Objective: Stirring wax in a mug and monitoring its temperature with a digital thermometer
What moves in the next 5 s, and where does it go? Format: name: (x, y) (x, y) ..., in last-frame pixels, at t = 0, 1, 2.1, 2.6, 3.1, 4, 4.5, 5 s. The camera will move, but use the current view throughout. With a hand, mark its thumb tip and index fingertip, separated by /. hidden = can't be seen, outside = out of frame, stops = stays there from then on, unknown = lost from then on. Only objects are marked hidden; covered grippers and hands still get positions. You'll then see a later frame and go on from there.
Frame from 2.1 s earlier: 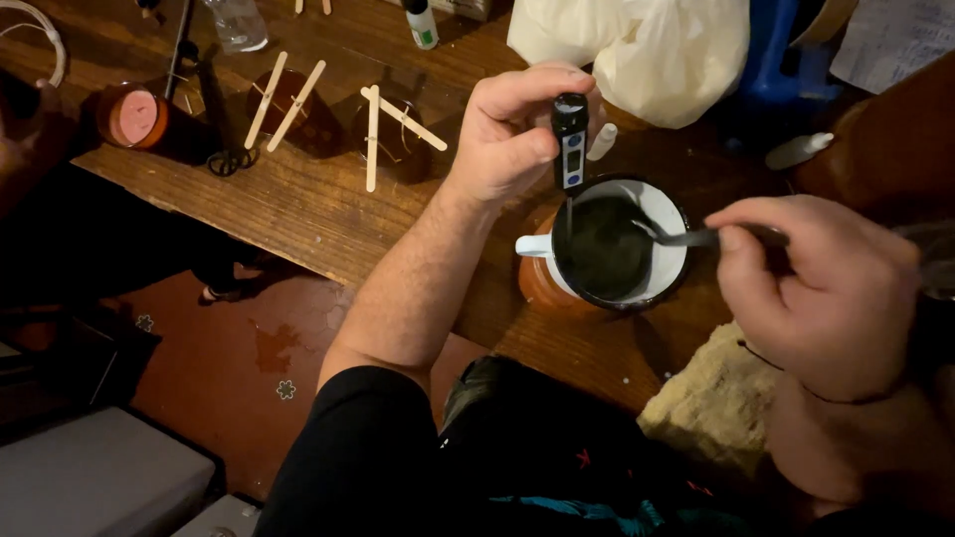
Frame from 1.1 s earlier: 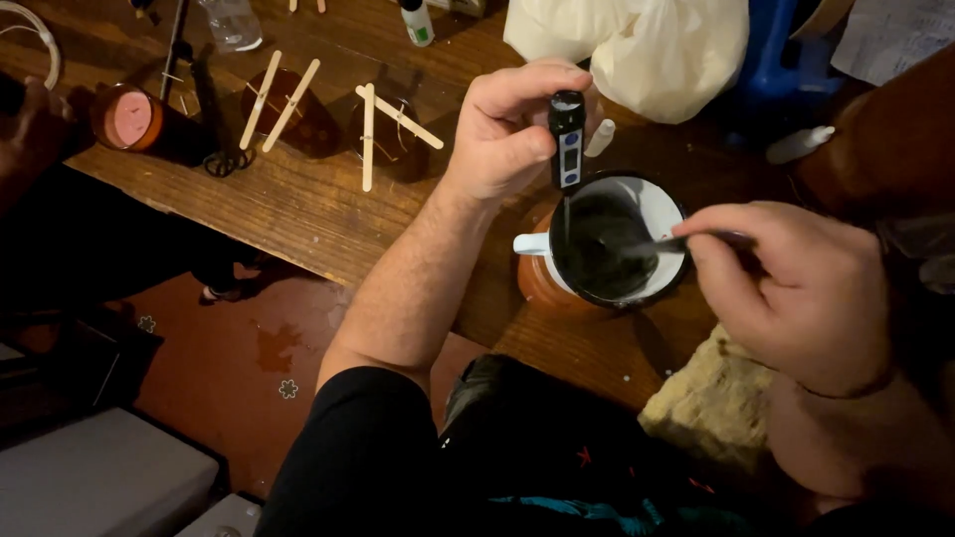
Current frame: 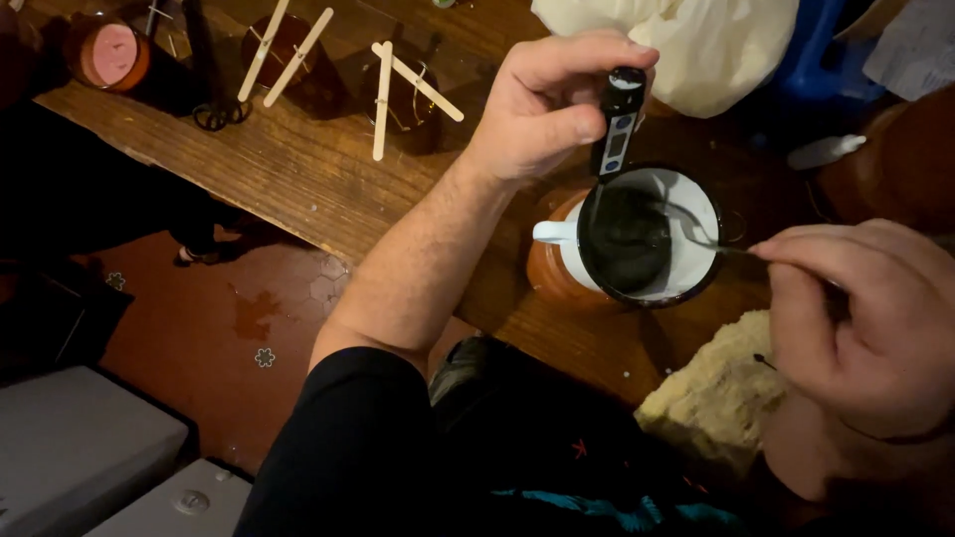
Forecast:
black digital probe thermometer: (616, 140) (613, 139) (600, 126) (594, 127) (600, 126) (650, 139) (631, 154) (628, 155)
metal spoon: (724, 248) (714, 261) (722, 280) (697, 261) (691, 251) (752, 222) (764, 226) (749, 261)
left hand: (594, 125)/(646, 61) (591, 126)/(640, 65) (590, 133)/(643, 70) (583, 134)/(635, 72) (584, 129)/(643, 68) (611, 133)/(676, 63) (587, 138)/(650, 73) (588, 129)/(643, 76)
right hand: (792, 235)/(763, 249) (780, 257)/(759, 257) (810, 370)/(787, 305) (769, 301)/(757, 302) (756, 254)/(737, 250) (794, 224)/(786, 224) (784, 247)/(781, 239) (767, 252)/(774, 264)

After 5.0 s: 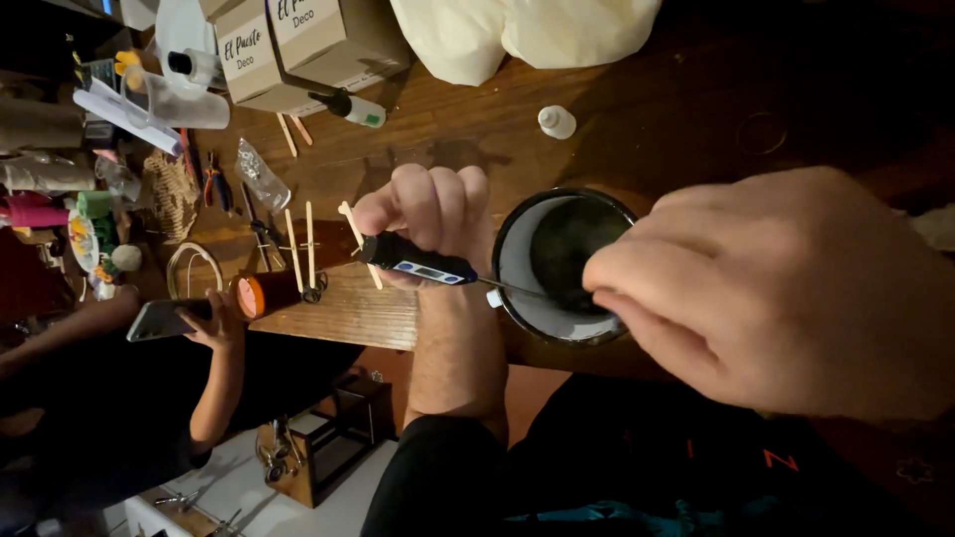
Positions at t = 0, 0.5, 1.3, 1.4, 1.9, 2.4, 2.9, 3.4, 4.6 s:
black digital probe thermometer: (425, 268) (438, 253) (451, 233) (453, 227) (459, 210) (461, 207) (464, 209) (465, 206) (457, 215)
metal spoon: (588, 300) (595, 272) (567, 277) (590, 270) (599, 237) (608, 221) (591, 230) (589, 262) (588, 296)
left hand: (383, 271)/(370, 228) (402, 229)/(388, 208) (430, 223)/(416, 171) (435, 212)/(405, 164) (432, 196)/(430, 147) (434, 192)/(432, 143) (439, 191)/(434, 146) (439, 193)/(434, 141) (432, 202)/(429, 150)
right hand: (607, 278)/(624, 286) (624, 241)/(624, 267) (606, 232)/(590, 252) (608, 220)/(596, 240) (632, 193)/(609, 191) (648, 180)/(619, 179) (628, 199)/(606, 201) (632, 218)/(608, 238) (618, 260)/(613, 277)

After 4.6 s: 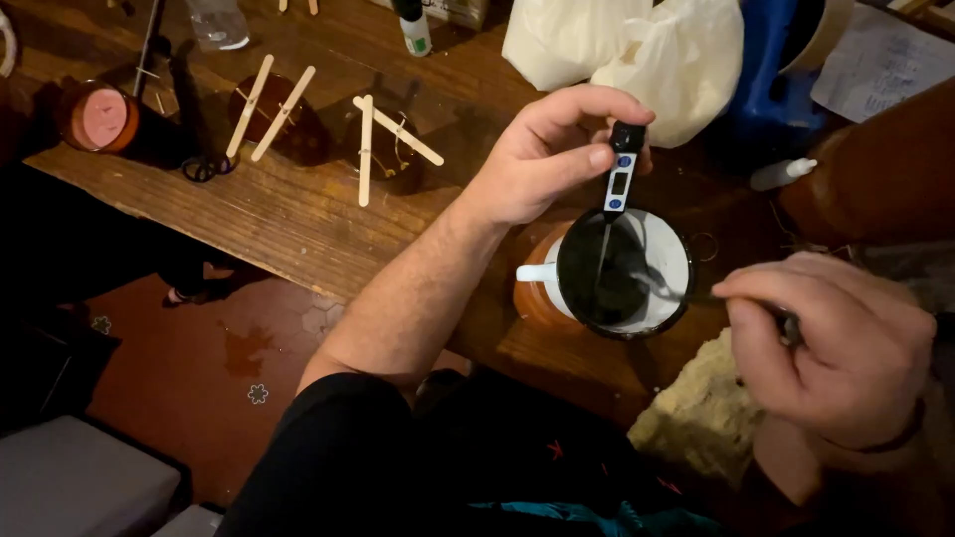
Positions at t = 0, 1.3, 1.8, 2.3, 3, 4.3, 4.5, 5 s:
black digital probe thermometer: (619, 182) (603, 180) (593, 181) (589, 184) (599, 187) (600, 196) stops
metal spoon: (689, 297) (687, 284) (671, 317) (692, 273) (695, 265) (688, 286) (699, 264) (688, 292)
left hand: (608, 158)/(640, 117) (590, 158)/(622, 116) (576, 162)/(604, 121) (569, 169)/(594, 131) (569, 180)/(602, 128) (568, 193)/(601, 146) stops
right hand: (747, 277)/(724, 289) (738, 266)/(712, 270) (711, 299)/(691, 298) (736, 263)/(714, 262) (735, 255)/(720, 258) (730, 272)/(711, 274) (742, 254)/(722, 255) (729, 281)/(710, 279)

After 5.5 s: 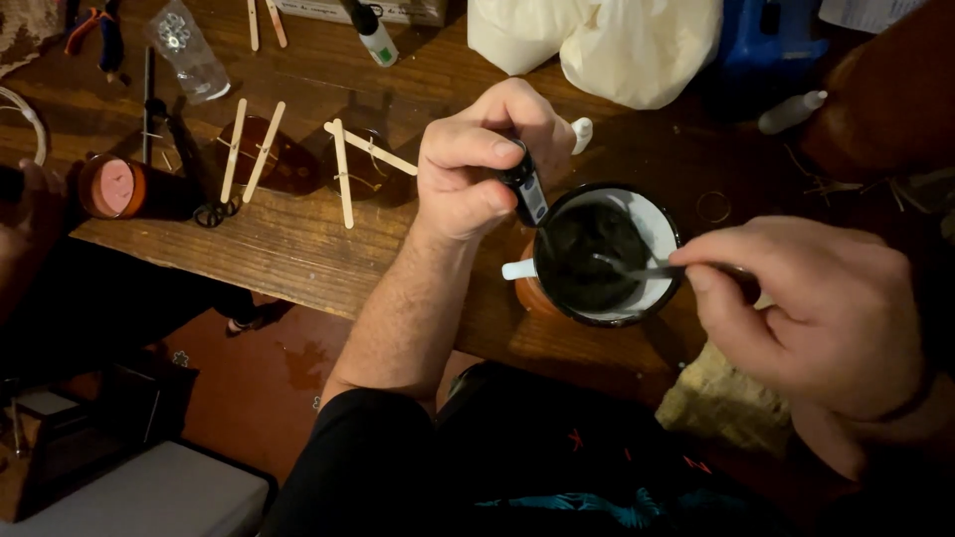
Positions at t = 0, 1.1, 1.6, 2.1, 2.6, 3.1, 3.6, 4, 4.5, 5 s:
black digital probe thermometer: (530, 195) (534, 194) (534, 195) (534, 198) (533, 201) (567, 179) (587, 166) (562, 189) (563, 187) (565, 195)
metal spoon: (658, 272) (655, 265) (672, 258) (673, 243) (662, 241) (671, 200) (675, 178) (676, 249) (676, 263) (667, 271)
left hand: (503, 197)/(512, 152) (504, 196)/(513, 161) (504, 196)/(513, 166) stops
right hand: (699, 253)/(678, 259) (690, 244)/(670, 244) (711, 235)/(692, 234) (711, 230)/(693, 227) (704, 230)/(684, 226) unknown

